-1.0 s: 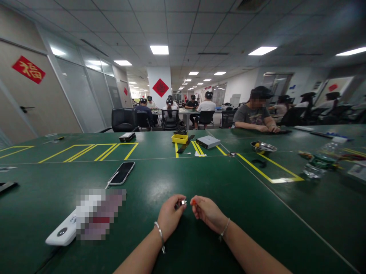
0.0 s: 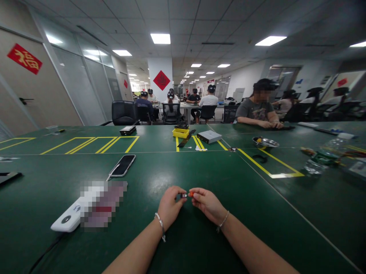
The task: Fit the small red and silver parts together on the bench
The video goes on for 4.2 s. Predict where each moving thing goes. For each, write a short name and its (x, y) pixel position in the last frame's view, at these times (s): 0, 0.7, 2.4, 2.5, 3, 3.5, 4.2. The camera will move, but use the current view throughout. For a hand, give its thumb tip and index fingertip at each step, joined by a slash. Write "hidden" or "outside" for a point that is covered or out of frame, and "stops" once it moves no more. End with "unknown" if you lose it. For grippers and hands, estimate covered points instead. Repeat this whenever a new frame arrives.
small red plastic part: (191, 194) (185, 193) (314, 204) stops
small silver metal part: (184, 196) (182, 195) (313, 206) (313, 206) (313, 206) hidden hidden
left hand: (184, 200)/(186, 195) (184, 197)/(184, 196) (183, 203)/(186, 196) (184, 205)/(187, 194) (186, 208)/(189, 195) (186, 208)/(189, 196) (186, 204)/(187, 194)
right hand: (193, 195)/(191, 192) (188, 198)/(183, 190) (268, 185)/(267, 178) (236, 185)/(234, 177) (236, 186)/(233, 174) (299, 203)/(293, 199) (253, 184)/(251, 180)

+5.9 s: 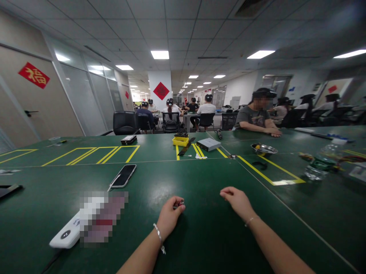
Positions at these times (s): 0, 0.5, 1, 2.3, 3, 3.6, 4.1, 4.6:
small red plastic part: hidden (192, 204) hidden hidden hidden hidden hidden (318, 219)
small silver metal part: (180, 204) (179, 205) (181, 205) (185, 207) (183, 209) (288, 201) (303, 209) (327, 223)
left hand: (184, 206)/(184, 202) (184, 205)/(184, 205) (185, 207)/(186, 205) (187, 208)/(187, 209) (187, 209)/(186, 209) (185, 213)/(185, 203) stops
right hand: (223, 194)/(221, 194) (194, 197)/(193, 203) (192, 203)/(192, 203) (188, 204)/(188, 206) (187, 206)/(186, 207) (290, 199)/(289, 198) unknown

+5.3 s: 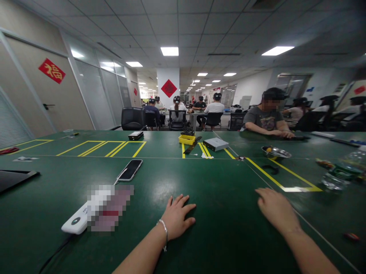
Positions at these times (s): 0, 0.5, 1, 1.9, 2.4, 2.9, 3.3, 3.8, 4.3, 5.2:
small red plastic part: (353, 236) (353, 236) (353, 236) (353, 236) (286, 216) (245, 203) (222, 196) (197, 203) (199, 206) hidden
small silver metal part: (349, 237) hidden hidden hidden hidden (184, 201) (186, 203) (186, 205) stops

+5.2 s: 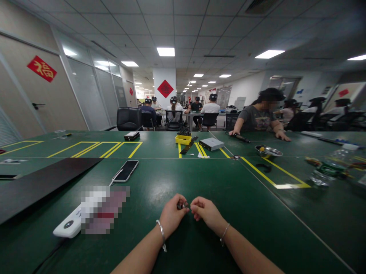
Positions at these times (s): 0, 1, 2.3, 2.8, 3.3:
right hand: (191, 206)/(191, 207) (192, 204)/(192, 205) (193, 202)/(193, 201) (191, 204)/(189, 203) (190, 205)/(186, 201)

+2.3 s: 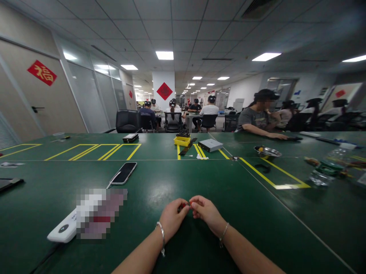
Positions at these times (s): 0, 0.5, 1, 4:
small red plastic part: (189, 203) (188, 206) (186, 204) (325, 224)
small silver metal part: hidden (185, 207) (184, 207) (332, 224)
left hand: (188, 207)/(190, 208) (187, 211)/(187, 206) (184, 210)/(185, 205) (186, 216)/(188, 204)
right hand: (192, 204)/(191, 203) (190, 206)/(187, 205) (188, 206)/(184, 202) (275, 196)/(277, 189)

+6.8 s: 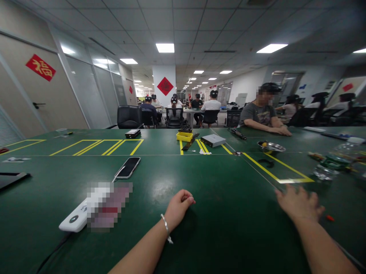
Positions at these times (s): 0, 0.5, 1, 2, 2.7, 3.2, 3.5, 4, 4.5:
small red plastic part: (330, 218) hidden hidden (193, 197) (192, 197) (191, 197) (189, 195) (191, 195) hidden
left hand: (193, 198)/(193, 199) (193, 200)/(191, 199) (188, 192)/(190, 197) (190, 196)/(190, 195) (190, 201)/(191, 199) (189, 199)/(190, 199) (189, 198)/(189, 198) (189, 199)/(187, 192) (190, 201)/(189, 195)
right hand: (277, 190)/(285, 185) (298, 202)/(296, 205) (220, 184)/(219, 184) (195, 199)/(195, 195) (192, 199)/(192, 195) (191, 196)/(189, 198) (192, 196)/(187, 199) (192, 197)/(188, 195) (191, 197)/(190, 195)

